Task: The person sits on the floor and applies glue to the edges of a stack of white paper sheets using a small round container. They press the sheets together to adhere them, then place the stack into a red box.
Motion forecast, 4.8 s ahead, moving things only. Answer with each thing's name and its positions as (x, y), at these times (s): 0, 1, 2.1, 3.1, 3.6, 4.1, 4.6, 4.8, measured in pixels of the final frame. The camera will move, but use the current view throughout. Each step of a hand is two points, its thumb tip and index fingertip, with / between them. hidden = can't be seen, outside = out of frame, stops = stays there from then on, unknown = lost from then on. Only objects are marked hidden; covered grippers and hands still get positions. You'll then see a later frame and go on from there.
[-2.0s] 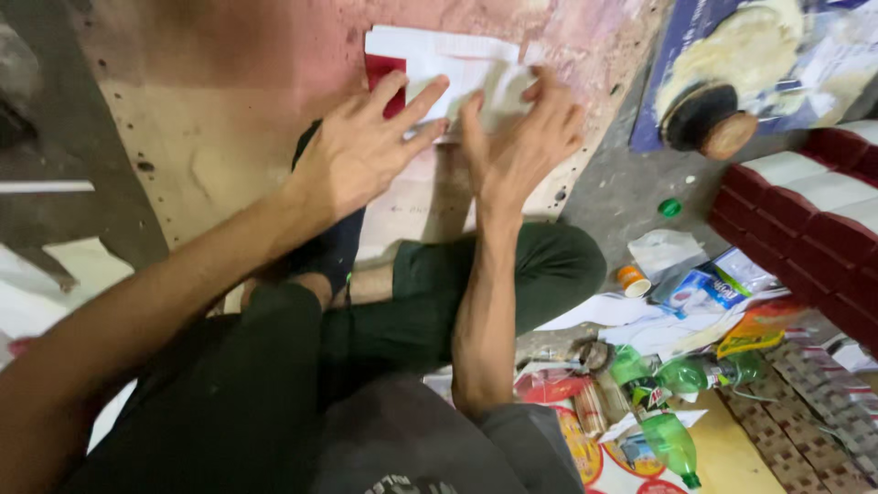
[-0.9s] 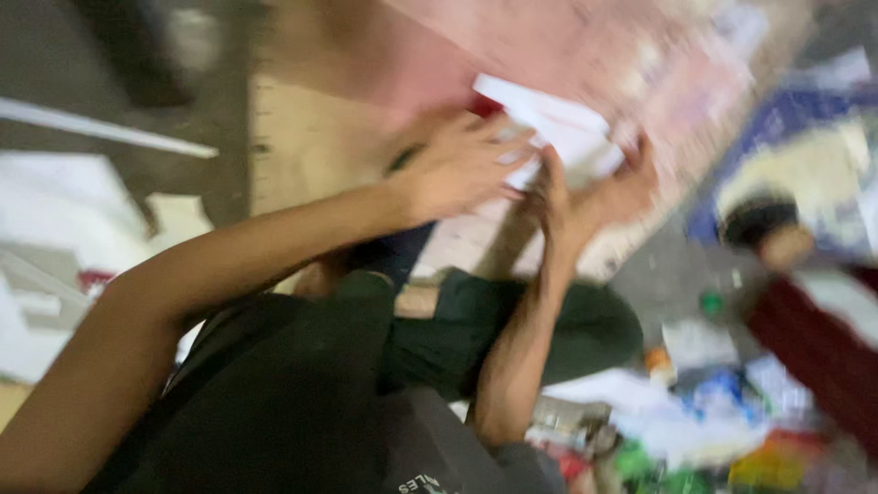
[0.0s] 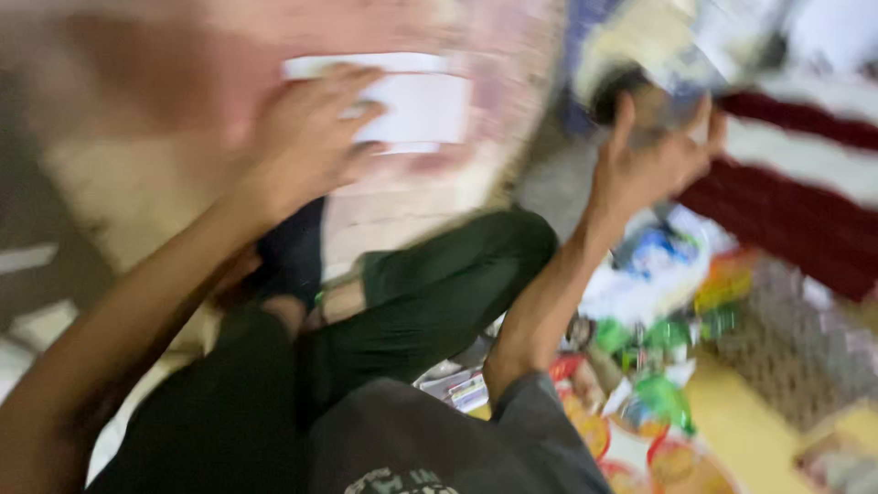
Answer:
round black glue brush with wooden handle: (631, 99) (631, 87) (608, 128) (401, 119) (458, 106) (480, 169) (397, 95) (400, 96)
left hand: (379, 155)/(379, 115) (367, 145)/(367, 110) (372, 143)/(373, 111) (362, 147)/(345, 54) (352, 139)/(387, 107) (367, 152)/(361, 69) (361, 149)/(342, 60) (337, 127)/(348, 53)
right hand: (613, 97)/(696, 87) (613, 82)/(655, 64) (579, 113)/(618, 95) (379, 122)/(415, 87) (437, 108)/(470, 75) (458, 179)/(477, 137) (386, 114)/(416, 75) (383, 112)/(413, 76)

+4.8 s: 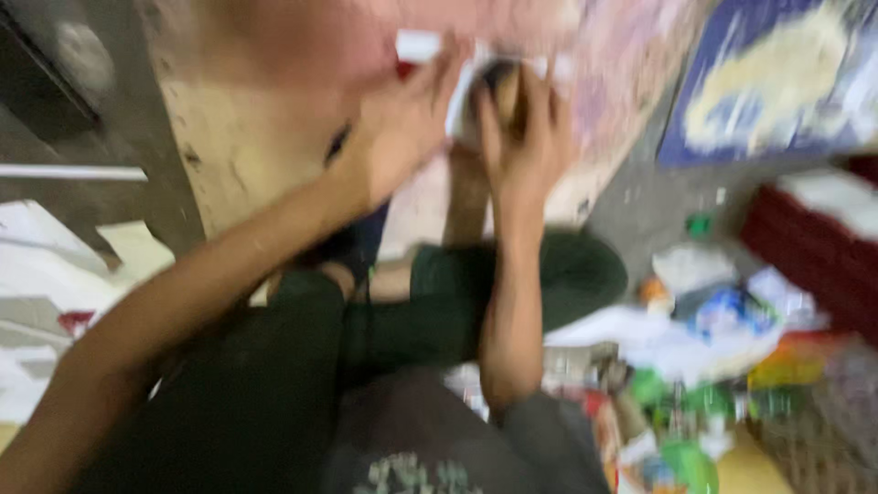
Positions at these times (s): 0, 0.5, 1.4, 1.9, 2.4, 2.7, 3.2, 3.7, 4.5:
stack of white and red paper sheets: (460, 82) (460, 82) (460, 82) (460, 82) (460, 82) (460, 82) (460, 82) (435, 98) (393, 127)
round black glue brush with wooden handle: (502, 96) (546, 120) (566, 113) (548, 94) (524, 145) (662, 150) (699, 119) stops
left hand: (428, 114)/(463, 42) (445, 123)/(485, 110) (440, 133)/(483, 106) (452, 135)/(483, 85) (444, 140)/(455, 48) (456, 145)/(465, 92) (448, 113)/(469, 80) unknown
right hand: (480, 108)/(523, 78) (528, 111)/(572, 83) (539, 132)/(585, 107) (539, 93)/(603, 71) (492, 140)/(552, 121) (607, 137)/(661, 129) (527, 149)/(543, 87) (460, 183)/(535, 153) (426, 156)/(439, 141)

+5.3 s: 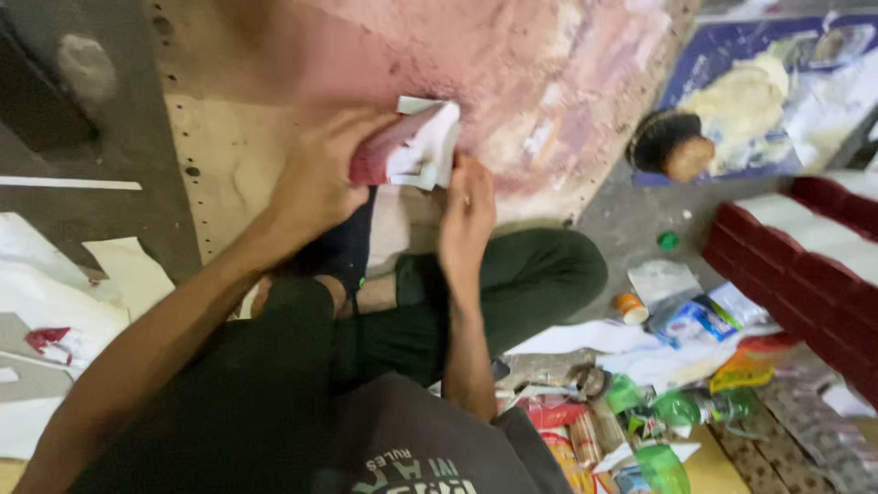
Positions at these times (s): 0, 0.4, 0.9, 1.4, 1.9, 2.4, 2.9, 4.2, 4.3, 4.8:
stack of white and red paper sheets: (409, 144) (390, 126) (405, 151) (408, 156) (390, 109) (385, 113) (406, 161) (401, 152) (398, 135) (402, 139)
left hand: (391, 166)/(378, 111) (377, 160)/(366, 146) (374, 152)/(370, 115) (374, 151)/(368, 111) (357, 155)/(375, 119) (383, 151)/(376, 129) (371, 151)/(365, 116) (373, 153)/(380, 109) (370, 147)/(368, 114) (385, 148)/(376, 104)
right hand: (453, 174)/(450, 157) (431, 176)/(432, 166) (439, 168)/(450, 142) (454, 175)/(436, 165) (446, 179)/(451, 153) (438, 176)/(433, 164) (448, 175)/(451, 156) (429, 182)/(434, 157) (438, 176)/(443, 154) (450, 168)/(451, 145)

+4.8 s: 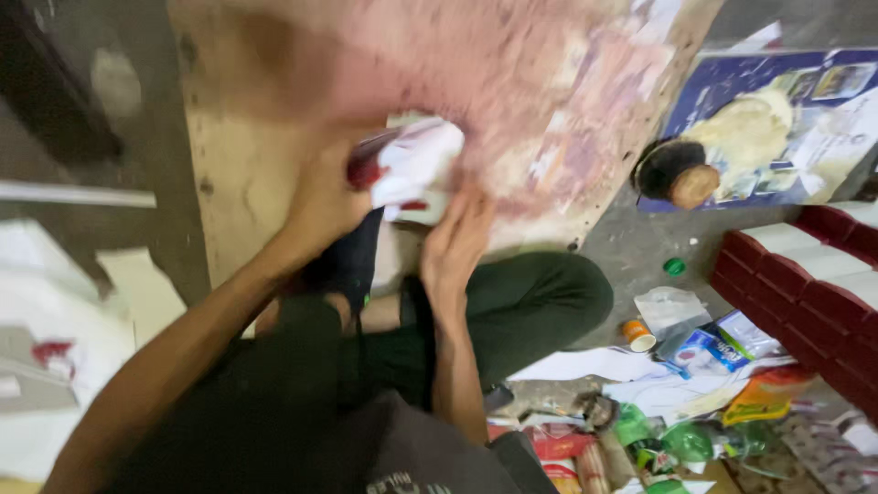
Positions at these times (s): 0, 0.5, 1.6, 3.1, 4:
stack of white and red paper sheets: (407, 162) (400, 144) (403, 178) (393, 136) (372, 140)
left hand: (392, 171)/(385, 131) (391, 162)/(383, 133) (378, 162)/(363, 134) (385, 171)/(366, 147) (357, 150)/(348, 117)
right hand: (456, 192)/(457, 170) (455, 194)/(455, 175) (447, 201)/(445, 179) (440, 201)/(443, 185) (431, 226)/(432, 208)

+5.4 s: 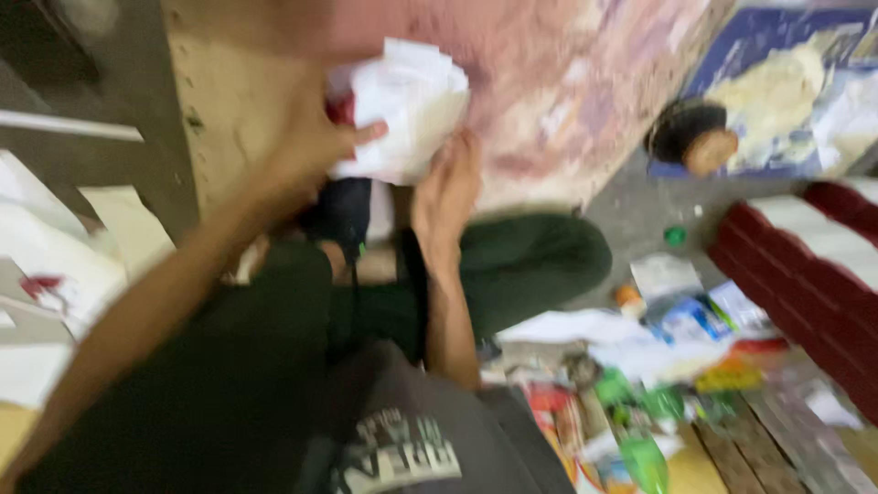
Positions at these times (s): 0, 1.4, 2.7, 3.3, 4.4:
stack of white and red paper sheets: (398, 117) (391, 99) (397, 117) (373, 62) (391, 118)
left hand: (373, 101)/(349, 65) (375, 109)/(356, 79) (376, 110)/(359, 61) (384, 123)/(357, 71) (374, 100)/(343, 56)
right hand: (440, 144)/(446, 124) (428, 157)/(437, 133) (434, 159)/(439, 134) (427, 149)/(436, 135) (430, 150)/(441, 127)

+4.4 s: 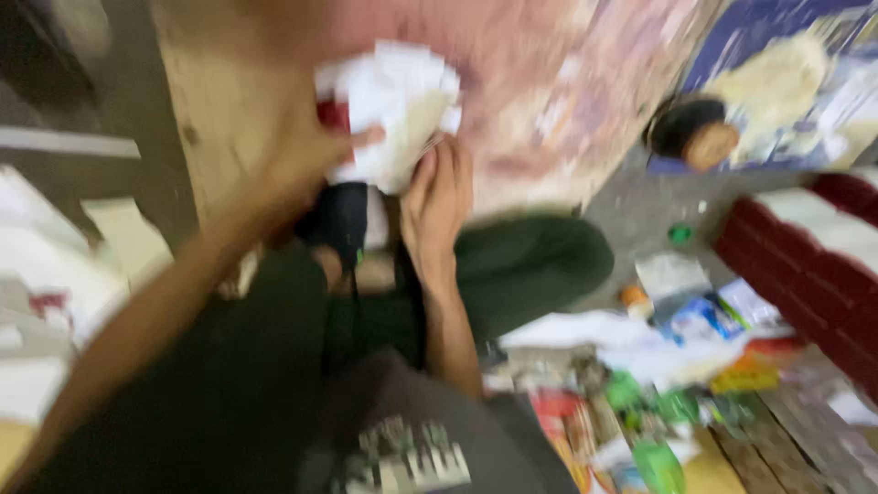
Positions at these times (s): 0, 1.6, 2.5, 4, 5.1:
stack of white and red paper sheets: (387, 123) (341, 72) (397, 124) (288, 30) (390, 108)
left hand: (368, 106)/(337, 64) (323, 76)/(287, 25) (362, 99)/(343, 72) (279, 39)/(256, 19) (375, 109)/(359, 62)
right hand: (426, 154)/(437, 131) (459, 223)/(478, 187) (428, 164)/(436, 133) (379, 155)/(399, 131) (428, 164)/(433, 136)

